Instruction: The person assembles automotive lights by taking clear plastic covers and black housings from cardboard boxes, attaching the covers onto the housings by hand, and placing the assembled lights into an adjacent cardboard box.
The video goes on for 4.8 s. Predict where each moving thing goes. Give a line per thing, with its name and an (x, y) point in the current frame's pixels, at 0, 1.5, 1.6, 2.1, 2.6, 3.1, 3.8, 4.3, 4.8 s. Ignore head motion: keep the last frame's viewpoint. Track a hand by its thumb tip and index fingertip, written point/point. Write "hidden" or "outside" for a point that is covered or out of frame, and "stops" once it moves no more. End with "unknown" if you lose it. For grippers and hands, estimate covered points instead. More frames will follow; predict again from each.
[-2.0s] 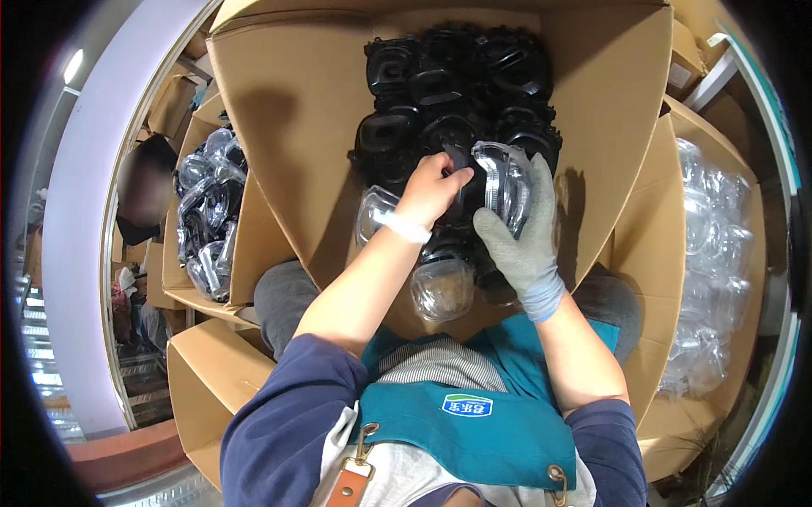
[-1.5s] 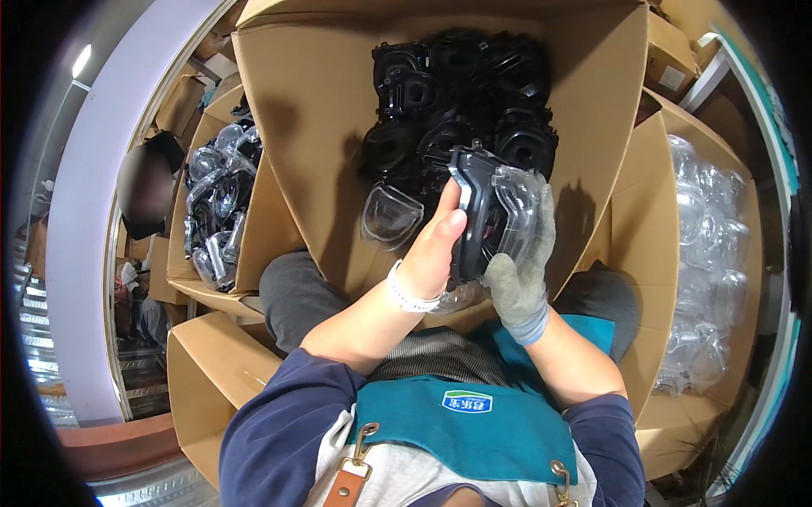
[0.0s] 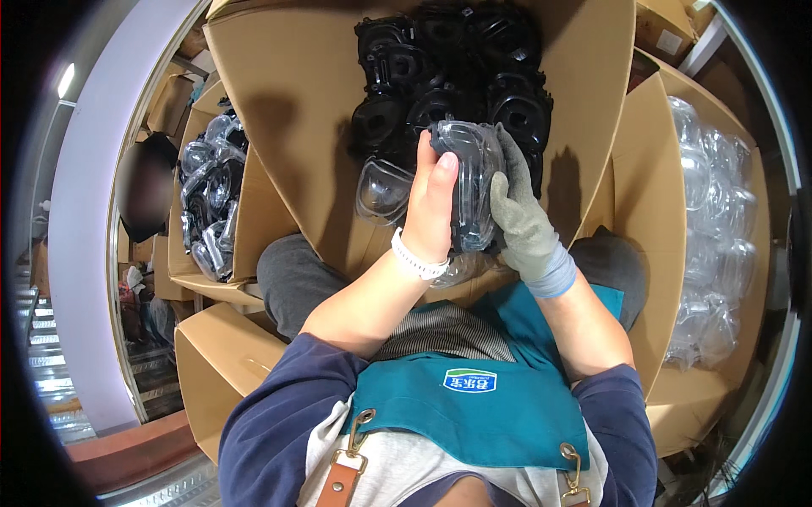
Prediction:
clear plastic cover: (476, 184) (445, 204) (444, 203) (440, 196) (171, 147) hidden hidden hidden hidden
black plastic housing: (459, 188) (449, 189) (447, 186) (444, 190) (175, 150) hidden hidden hidden hidden
left hand: (446, 152)/(463, 127) (366, 166)/(410, 158) (371, 172)/(411, 165) (391, 178)/(399, 164) (145, 177)/(153, 156) (194, 94)/(184, 111) (206, 106)/(193, 110) (335, 251)/(327, 245) (412, 211)/(408, 212)
right hand: (490, 174)/(493, 133) (501, 194)/(494, 206) (494, 201)/(491, 200) (445, 235)/(481, 183) (482, 180)/(470, 170) (488, 187)/(485, 184) (485, 203)/(489, 193) (466, 246)/(473, 214) (474, 193)/(489, 170)

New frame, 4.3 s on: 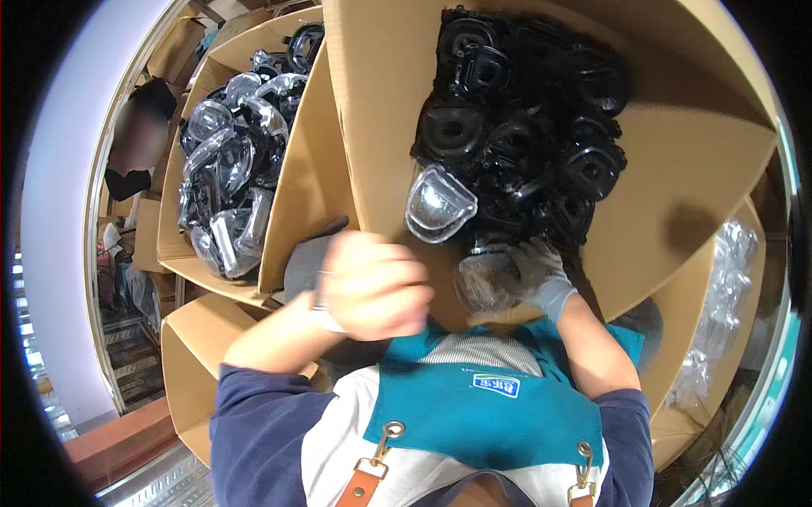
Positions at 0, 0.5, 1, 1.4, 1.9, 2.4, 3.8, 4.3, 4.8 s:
clear plastic cover: (440, 203) (436, 195) (622, 234) (632, 238) (562, 253) (601, 280) (566, 266) (568, 244) (527, 215)
black plastic housing: hidden hidden (512, 212) (501, 191) (520, 254) (574, 278) (552, 276) (559, 252) (547, 232)
left hand: (415, 297)/(413, 294) (454, 229)/(448, 228) (523, 184)/(516, 170) (515, 201)/(513, 188) (528, 244)/(536, 229) (593, 305)/(572, 208) (576, 271)/(560, 228) (550, 239)/(538, 207) (478, 182)/(524, 163)
right hand: (508, 278)/(518, 245) (546, 242)/(557, 217) (680, 241)/(659, 195) (664, 246)/(658, 199) (558, 283)/(583, 223) (624, 289)/(616, 233) (577, 287)/(597, 235) (598, 260)/(581, 213) (584, 269)/(584, 252)

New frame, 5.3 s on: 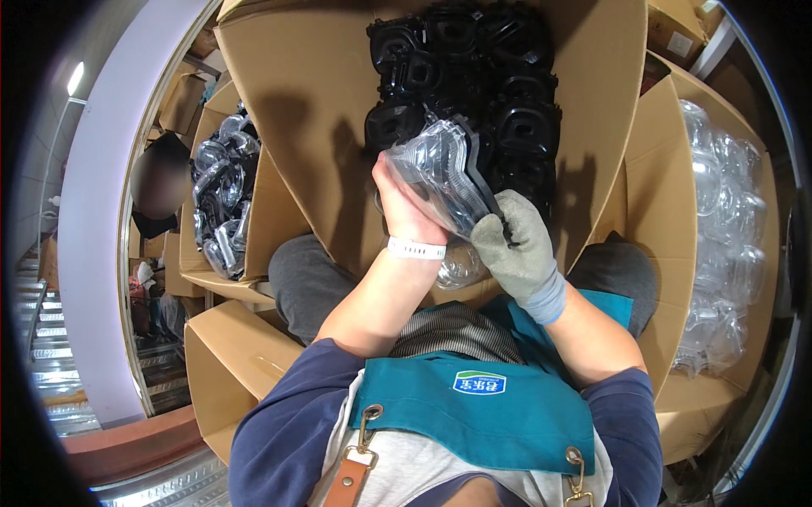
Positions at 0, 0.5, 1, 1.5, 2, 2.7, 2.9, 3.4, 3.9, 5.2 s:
clear plastic cover: (438, 175) (449, 212) (452, 220) (436, 222) (414, 250) (425, 220) (393, 210) (359, 217) (196, 202) hidden
black plastic housing: (449, 179) (453, 195) (452, 206) (430, 215) (419, 241) (429, 215) (409, 203) (365, 202) (199, 208) hidden
left hand: (378, 152)/(421, 132) (376, 177)/(421, 158) (371, 196)/(407, 187) (430, 235)/(385, 185) (371, 249)/(395, 203) (355, 185)/(406, 182) (388, 185)/(416, 184) (358, 191)/(374, 180) (177, 229)/(189, 198) (406, 194)/(401, 212)
right hand: (474, 227)/(476, 223) (504, 190)/(487, 205) (453, 260)/(494, 212) (443, 257)/(462, 219) (443, 281)/(461, 237) (471, 232)/(483, 224) (537, 196)/(545, 155) (458, 224)/(480, 176) (452, 274)/(459, 230) (461, 262)/(475, 231)

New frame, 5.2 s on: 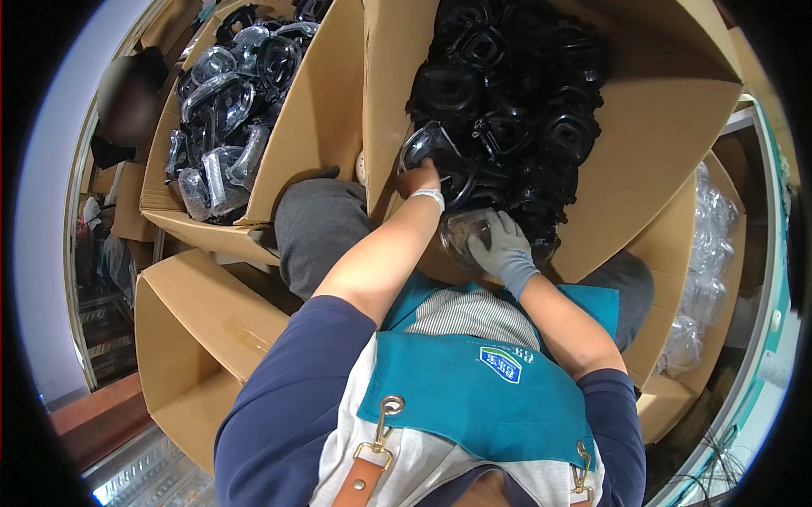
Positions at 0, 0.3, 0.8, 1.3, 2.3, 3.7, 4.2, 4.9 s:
clear plastic cover: (429, 148) (432, 149) (470, 144) (522, 167) (531, 155) (508, 192) (494, 203) (491, 199)
black plastic housing: (454, 180) (452, 182) (492, 177) (546, 205) (543, 202) (486, 201) (474, 212) (471, 197)
left hand: (424, 160)/(410, 176) (432, 161)/(420, 169) (458, 171)/(463, 177) (504, 212)/(493, 216) (507, 212)/(503, 210) (479, 201)/(491, 166) (487, 209)/(477, 171) (474, 187)/(472, 162)
right hand: (478, 240)/(495, 212) (470, 241)/(488, 211) (500, 211)/(522, 184) (566, 211)/(538, 186) (578, 204)/(555, 176) (478, 234)/(547, 183) (483, 236)/(520, 172) (524, 191)/(492, 175)

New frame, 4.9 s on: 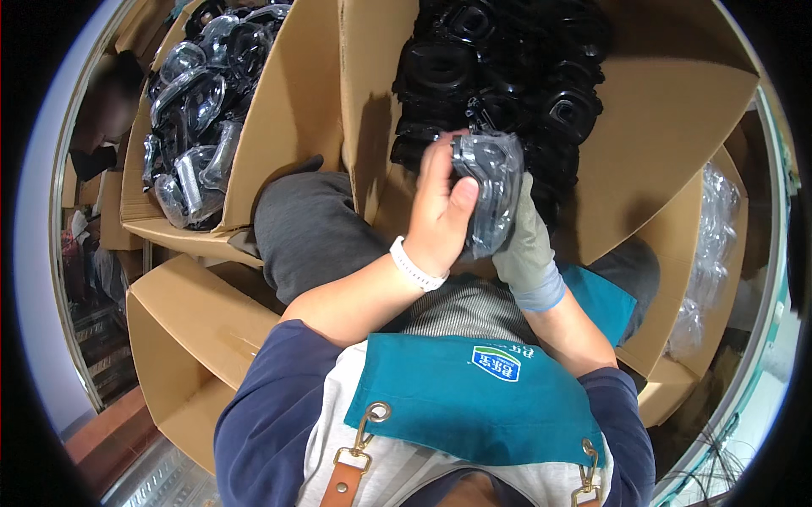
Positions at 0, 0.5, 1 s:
clear plastic cover: (495, 193) (445, 164) (439, 168)
black plastic housing: (472, 193) (455, 172) (452, 171)
left hand: (474, 177)/(469, 148) (401, 122)/(434, 120) (391, 112)/(427, 110)
right hand: (528, 178)/(491, 160) (459, 232)/(503, 160) (470, 230)/(473, 211)

